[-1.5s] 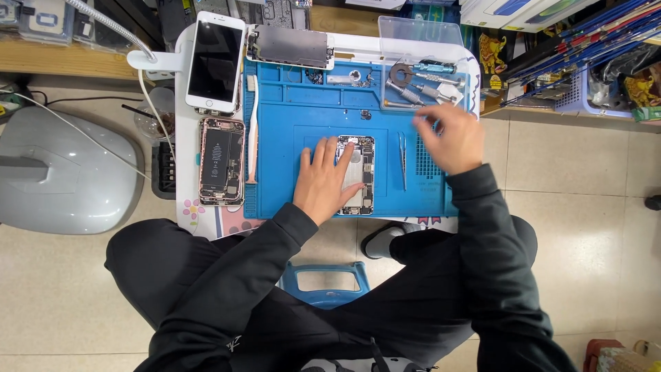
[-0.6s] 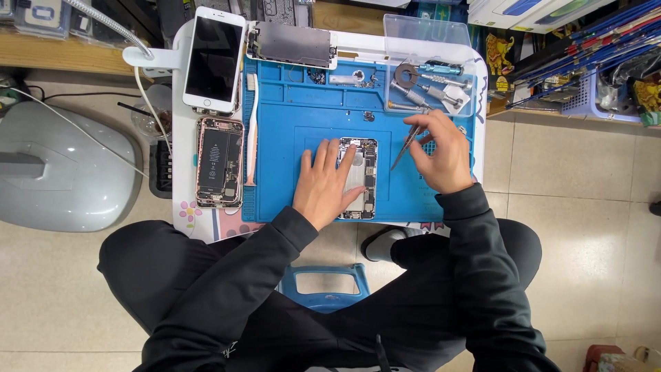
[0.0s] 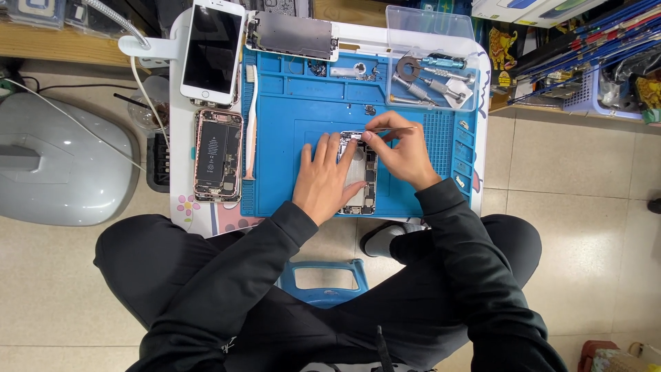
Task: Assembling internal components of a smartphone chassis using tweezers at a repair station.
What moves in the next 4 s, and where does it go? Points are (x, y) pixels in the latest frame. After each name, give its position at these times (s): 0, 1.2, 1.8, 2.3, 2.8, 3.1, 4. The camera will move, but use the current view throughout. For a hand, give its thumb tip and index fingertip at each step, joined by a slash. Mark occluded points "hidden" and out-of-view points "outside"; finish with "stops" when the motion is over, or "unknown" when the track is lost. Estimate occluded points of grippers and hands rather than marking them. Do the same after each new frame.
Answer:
metal tweezers: (390, 129) (371, 125) (372, 126) stops

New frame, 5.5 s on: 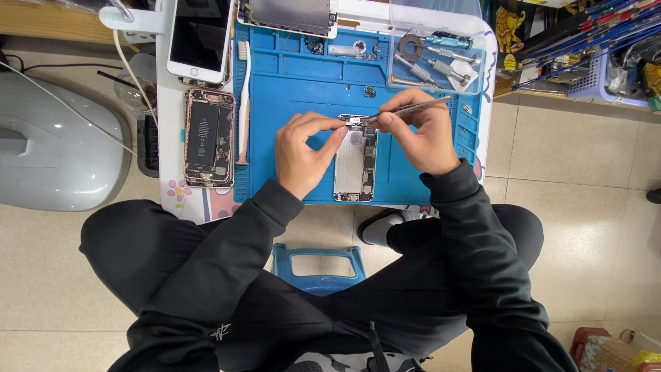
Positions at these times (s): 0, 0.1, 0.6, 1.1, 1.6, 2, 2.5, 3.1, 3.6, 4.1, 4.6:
metal tweezers: (407, 110) (410, 119) (418, 129) (419, 133) (418, 134) (413, 135) (413, 132) (408, 125) (404, 108) (352, 106) (348, 108)
left hand: (342, 126)/(346, 126) (343, 128)/(348, 128) (350, 134)/(355, 133) (352, 136)/(355, 136) (355, 139)/(355, 140) (355, 141)/(358, 142) (357, 145)/(359, 147) (357, 146)/(360, 148) (331, 144)/(321, 107) (331, 150)/(307, 109) (331, 150)/(312, 110)
right hand: (380, 113)/(381, 110) (384, 121)/(386, 116) (389, 131)/(387, 130) (391, 131)/(388, 131) (391, 135)/(388, 136) (385, 138)/(381, 139) (387, 134)/(380, 139) (385, 130)/(378, 138) (379, 106)/(372, 109) (335, 103)/(331, 102) (332, 103)/(328, 102)

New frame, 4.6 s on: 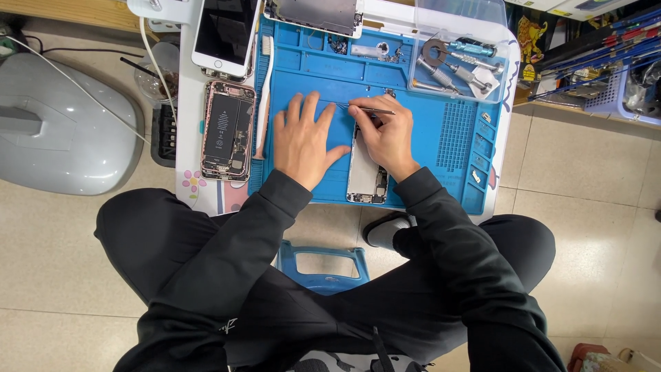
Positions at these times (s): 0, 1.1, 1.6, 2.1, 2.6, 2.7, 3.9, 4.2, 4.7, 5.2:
metal tweezers: (369, 110) (410, 127) (398, 134) (399, 131) (400, 130) (401, 130) (366, 124) (368, 119) stops
small silver metal bracket: (375, 122) (375, 122) (375, 122) (375, 122) (374, 122) (375, 122) (342, 101) stops
right hand: (353, 104)/(349, 103) (395, 123)/(389, 123) (385, 130)/(381, 124) (384, 127)/(379, 123) (385, 126)/(381, 123) (386, 125)/(381, 123) (353, 115)/(349, 110) (359, 112)/(356, 105) stops

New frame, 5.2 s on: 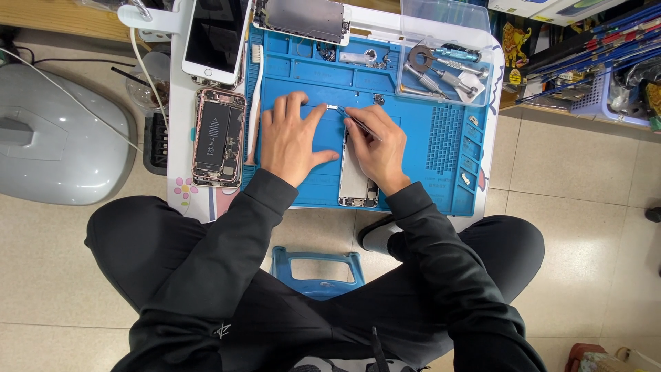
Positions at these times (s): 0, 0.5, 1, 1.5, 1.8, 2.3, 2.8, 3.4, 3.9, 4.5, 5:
metal tweezers: (360, 123) (366, 121) (364, 120) (368, 117) (367, 117) (366, 117) (374, 115) (374, 116) (369, 116) (363, 120) (369, 120)
right hand: (348, 116)/(346, 112) (352, 115)/(350, 109) (351, 115)/(349, 110) (354, 113)/(351, 108) (354, 113)/(351, 108) (352, 116)/(349, 107) (357, 114)/(354, 105) (361, 109)/(356, 105) (356, 112)/(351, 107) (351, 114)/(344, 106) (356, 115)/(348, 113)

